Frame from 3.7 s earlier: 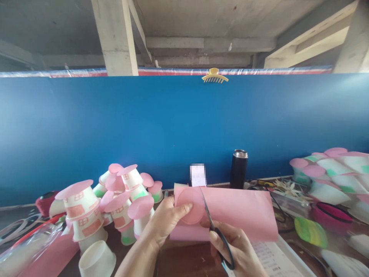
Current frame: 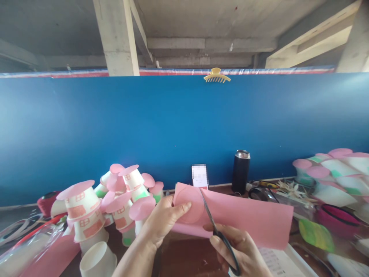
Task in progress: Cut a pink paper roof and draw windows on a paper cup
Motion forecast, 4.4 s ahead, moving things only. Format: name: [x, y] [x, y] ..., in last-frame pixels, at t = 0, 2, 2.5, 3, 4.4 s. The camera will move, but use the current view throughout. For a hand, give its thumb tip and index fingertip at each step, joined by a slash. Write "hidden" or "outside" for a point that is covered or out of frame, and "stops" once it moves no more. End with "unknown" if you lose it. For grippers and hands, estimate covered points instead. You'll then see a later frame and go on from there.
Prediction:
large pink paper sheet: [231, 217] [231, 218] [234, 225] stops
left hand: [192, 200]/[194, 197] [190, 197]/[193, 195] [193, 203]/[193, 202] stops

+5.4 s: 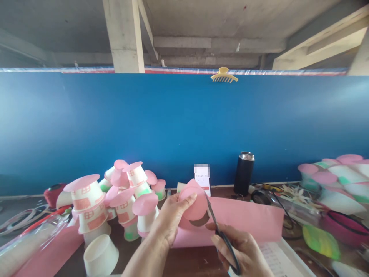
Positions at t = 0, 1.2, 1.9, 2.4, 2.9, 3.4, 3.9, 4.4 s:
large pink paper sheet: [231, 221] [238, 227] [237, 225] [238, 226] stops
left hand: [196, 193]/[199, 193] [197, 199]/[197, 195] [196, 197]/[196, 195] [201, 202]/[202, 202] [200, 207]/[202, 203] [199, 206]/[201, 199] [197, 205]/[198, 198] [197, 204]/[198, 197]

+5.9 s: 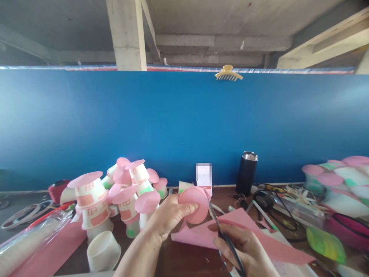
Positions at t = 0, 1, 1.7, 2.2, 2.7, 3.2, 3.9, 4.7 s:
left hand: [199, 205]/[200, 199] [200, 205]/[201, 200] [199, 206]/[201, 199] [199, 205]/[200, 196] [197, 205]/[199, 196] [198, 202]/[199, 194] [206, 199]/[207, 198] [202, 200]/[205, 197]

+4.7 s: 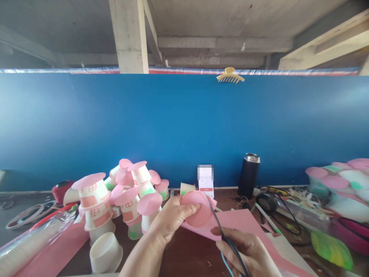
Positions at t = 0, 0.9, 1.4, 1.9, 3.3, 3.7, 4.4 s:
pink paper circle: [197, 209] [194, 207] [193, 202] stops
left hand: [204, 203]/[207, 199] [200, 201]/[203, 199] [197, 199]/[198, 200] [201, 199]/[203, 200] [198, 198]/[199, 200] [204, 200]/[202, 204] [201, 200]/[201, 204]

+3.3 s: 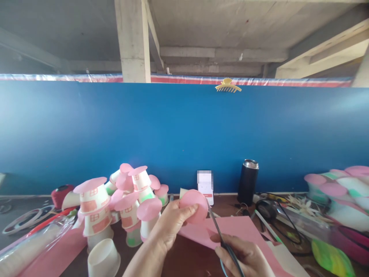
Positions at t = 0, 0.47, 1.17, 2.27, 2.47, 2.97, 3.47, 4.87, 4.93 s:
left hand: [198, 203]/[198, 206] [203, 206]/[202, 210] [200, 205]/[201, 210] [202, 210]/[202, 211] stops

